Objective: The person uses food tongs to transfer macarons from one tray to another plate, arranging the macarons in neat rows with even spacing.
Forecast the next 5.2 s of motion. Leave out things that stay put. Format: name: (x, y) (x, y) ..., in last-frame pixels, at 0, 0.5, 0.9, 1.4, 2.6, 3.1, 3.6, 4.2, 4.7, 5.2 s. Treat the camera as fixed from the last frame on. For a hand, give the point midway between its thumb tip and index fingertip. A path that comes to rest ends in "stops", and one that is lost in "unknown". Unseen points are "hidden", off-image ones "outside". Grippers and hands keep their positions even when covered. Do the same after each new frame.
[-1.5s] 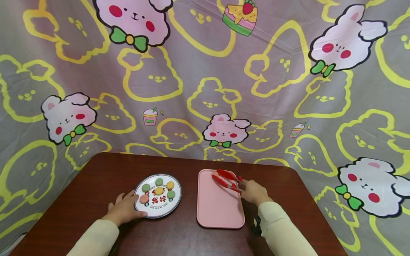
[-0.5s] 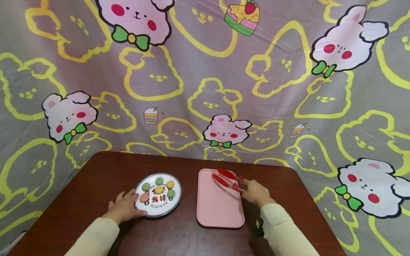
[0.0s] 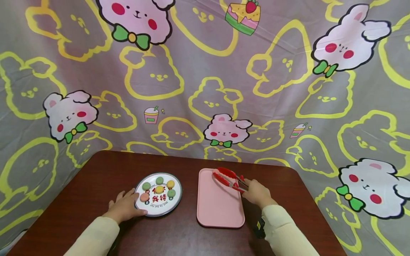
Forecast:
red and silver food tongs: (235, 181) (235, 181) (233, 181) (232, 181) (226, 184) (222, 185) (219, 185) (213, 186) (210, 187) (207, 189)
pink macaron: (216, 171) (215, 171) (213, 171) (211, 171) (203, 172) (199, 174) (196, 175) (189, 176) (185, 179) (181, 181)
right hand: (244, 188) (244, 188) (243, 189) (242, 188) (236, 190) (233, 191) (230, 192) (224, 193) (222, 194) (219, 195)

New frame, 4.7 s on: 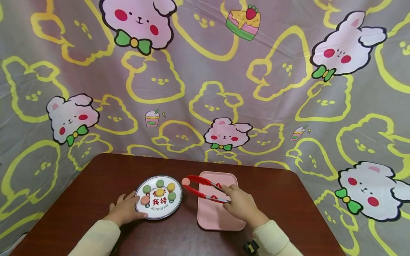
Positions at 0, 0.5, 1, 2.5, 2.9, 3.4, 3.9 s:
red and silver food tongs: (211, 190) (208, 192) (204, 194) (192, 199) (190, 199) (188, 201) (186, 201)
pink macaron: (186, 181) (182, 183) (178, 187) (166, 195) (164, 196) (163, 200) (161, 201)
right hand: (222, 196) (219, 198) (215, 200) (205, 203) (202, 204) (200, 205) (198, 205)

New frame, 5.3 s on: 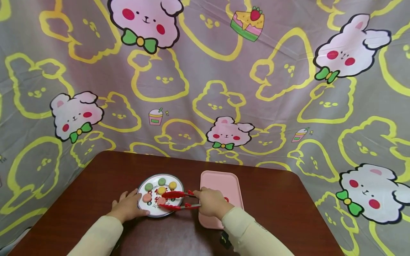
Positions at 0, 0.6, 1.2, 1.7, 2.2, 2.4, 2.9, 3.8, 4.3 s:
red and silver food tongs: (186, 199) (186, 199) (186, 199) (188, 201) (192, 201) (194, 202) (202, 200) (217, 196) (229, 193)
right hand: (197, 201) (197, 200) (197, 201) (199, 204) (203, 205) (205, 205) (211, 203) (228, 201) (239, 201)

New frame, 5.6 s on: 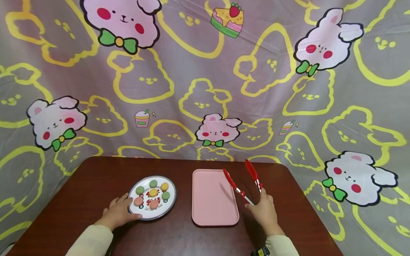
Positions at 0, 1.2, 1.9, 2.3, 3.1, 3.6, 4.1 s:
red and silver food tongs: (249, 187) (268, 193) stops
right hand: (255, 197) (271, 206) (273, 207) stops

